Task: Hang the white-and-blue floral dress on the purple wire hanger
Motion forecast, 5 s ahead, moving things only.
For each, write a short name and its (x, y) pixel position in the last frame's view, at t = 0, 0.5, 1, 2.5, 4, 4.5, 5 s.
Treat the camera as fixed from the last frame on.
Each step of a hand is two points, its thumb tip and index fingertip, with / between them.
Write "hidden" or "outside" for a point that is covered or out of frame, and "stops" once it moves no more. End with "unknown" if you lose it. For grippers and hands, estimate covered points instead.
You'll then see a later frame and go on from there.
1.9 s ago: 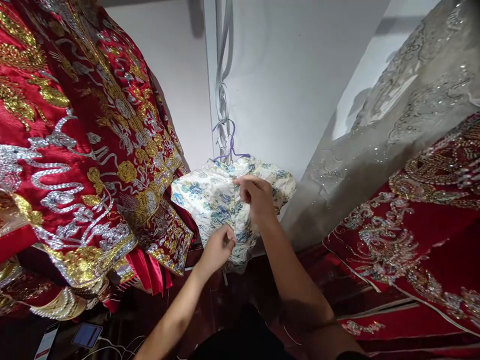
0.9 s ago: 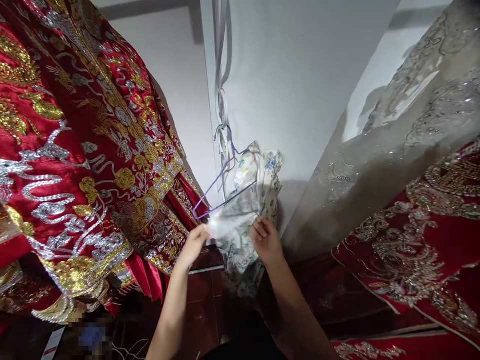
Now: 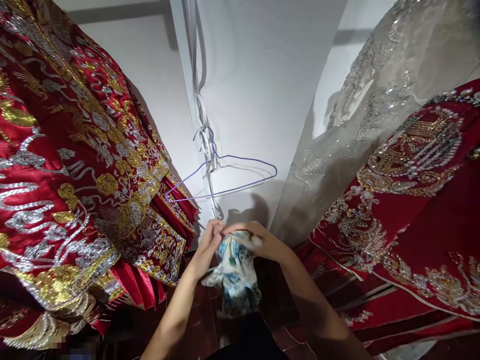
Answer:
white-and-blue floral dress: (236, 270) (220, 256) (230, 228) (233, 218) (228, 220) (230, 215) (209, 206)
purple wire hanger: (221, 174) (221, 174) (240, 170) (223, 159) (212, 152) (209, 165) (209, 165)
left hand: (222, 234)/(227, 229) (186, 250)/(189, 256) (184, 205)/(185, 209) (178, 188)/(178, 194) (198, 205)/(202, 196) (229, 229)/(231, 235) (227, 222)/(221, 214)
right hand: (234, 242)/(233, 243) (226, 196)/(226, 197) (242, 198)/(240, 198) (268, 166)/(262, 173) (266, 146)/(264, 154) (273, 171)/(274, 172) (225, 234)/(222, 237)

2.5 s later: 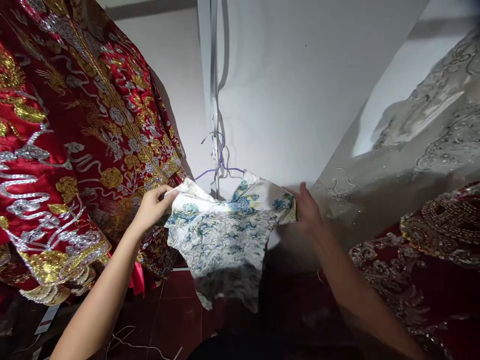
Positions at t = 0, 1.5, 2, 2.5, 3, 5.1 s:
white-and-blue floral dress: (227, 235) (218, 239) (227, 229) (207, 214) (211, 236) (200, 281)
purple wire hanger: (223, 174) (208, 166) (194, 193) stops
left hand: (178, 192)/(177, 196) (187, 218)/(194, 209) (223, 243)/(225, 249) (219, 238)/(215, 227) (204, 187)/(189, 174) (196, 244)/(204, 245)
right hand: (279, 186)/(271, 191) (280, 163)/(277, 171) (285, 191)/(287, 192) (219, 246)/(216, 248) (212, 246)/(215, 256) (207, 248)/(202, 243)

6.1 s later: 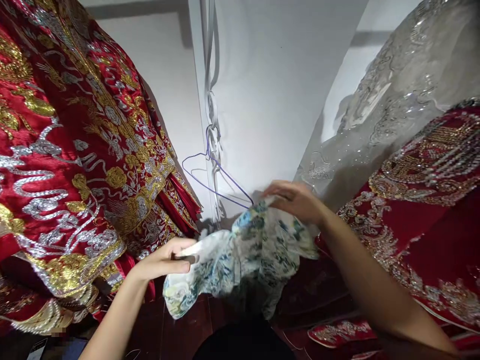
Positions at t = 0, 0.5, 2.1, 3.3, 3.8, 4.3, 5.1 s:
white-and-blue floral dress: (244, 258) (228, 230) (237, 213) (213, 282) (248, 228) (229, 220) (211, 218)
purple wire hanger: (215, 177) (215, 177) (222, 166) (215, 214) (248, 155) (220, 173) (220, 173)
right hand: (267, 204)/(262, 198) (243, 175)/(232, 167) (270, 153)/(271, 152) (236, 188)/(230, 182) (296, 160)/(286, 167) (294, 185)/(288, 185) (225, 226)/(228, 241)

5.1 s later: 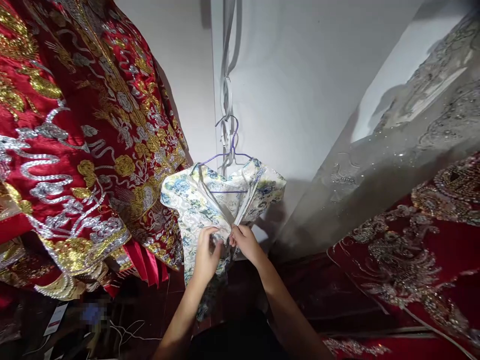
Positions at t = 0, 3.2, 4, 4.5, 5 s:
white-and-blue floral dress: (216, 215) (229, 255) (246, 225) (257, 225) (259, 215)
purple wire hanger: (229, 168) (229, 168) (246, 169) (233, 162) (259, 139)
left hand: (217, 240)/(215, 233) (211, 252)/(210, 256) (197, 182)/(210, 173) (199, 171)/(199, 164) (191, 150)/(188, 145)
right hand: (230, 225)/(231, 241) (250, 194)/(249, 196) (289, 194)/(295, 172) unknown

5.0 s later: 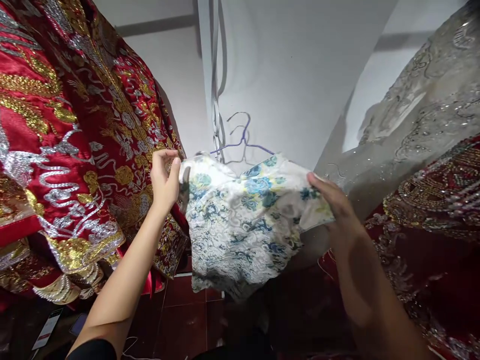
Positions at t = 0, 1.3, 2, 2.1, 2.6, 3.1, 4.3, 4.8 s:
white-and-blue floral dress: (241, 220) (229, 224) (226, 211) (225, 212) (217, 225) (222, 219) (234, 225) (199, 243)
purple wire hanger: (243, 152) (218, 160) (216, 172) stops
left hand: (182, 162)/(180, 158) (220, 231)/(224, 216) (230, 244)/(229, 247) (232, 245)/(232, 245) (221, 192)/(209, 194) (219, 180)/(207, 176) (214, 193)/(212, 195) (168, 211)/(167, 206)
right hand: (310, 179)/(296, 180) (272, 167)/(271, 173) (235, 248)/(236, 240) (229, 255)/(229, 246) (227, 241)/(230, 247) (229, 198)/(229, 187) (294, 195)/(295, 201) (224, 223)/(226, 222)

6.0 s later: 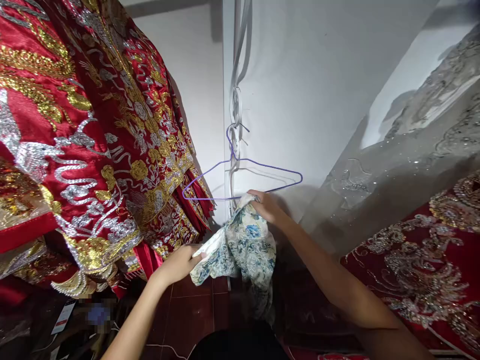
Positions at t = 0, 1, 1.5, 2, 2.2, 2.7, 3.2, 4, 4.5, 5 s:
white-and-blue floral dress: (244, 248) (258, 223) (252, 223) (257, 218) (256, 262) (222, 250) (230, 215) (229, 219) (247, 216) (248, 223)
purple wire hanger: (239, 176) (250, 166) (238, 163) (217, 166) (232, 203) (261, 190) (240, 172) (250, 159) stops
left hand: (206, 257)/(201, 264) (202, 174)/(202, 175) (212, 174)/(208, 180) (214, 167)/(214, 170) (235, 191)/(234, 192) (225, 196)/(225, 186) (209, 220)/(209, 217) (223, 245)/(207, 233) (252, 239)/(250, 245) (254, 174)/(256, 176)
right hand: (252, 203)/(242, 199) (309, 185)/(302, 183) unknown

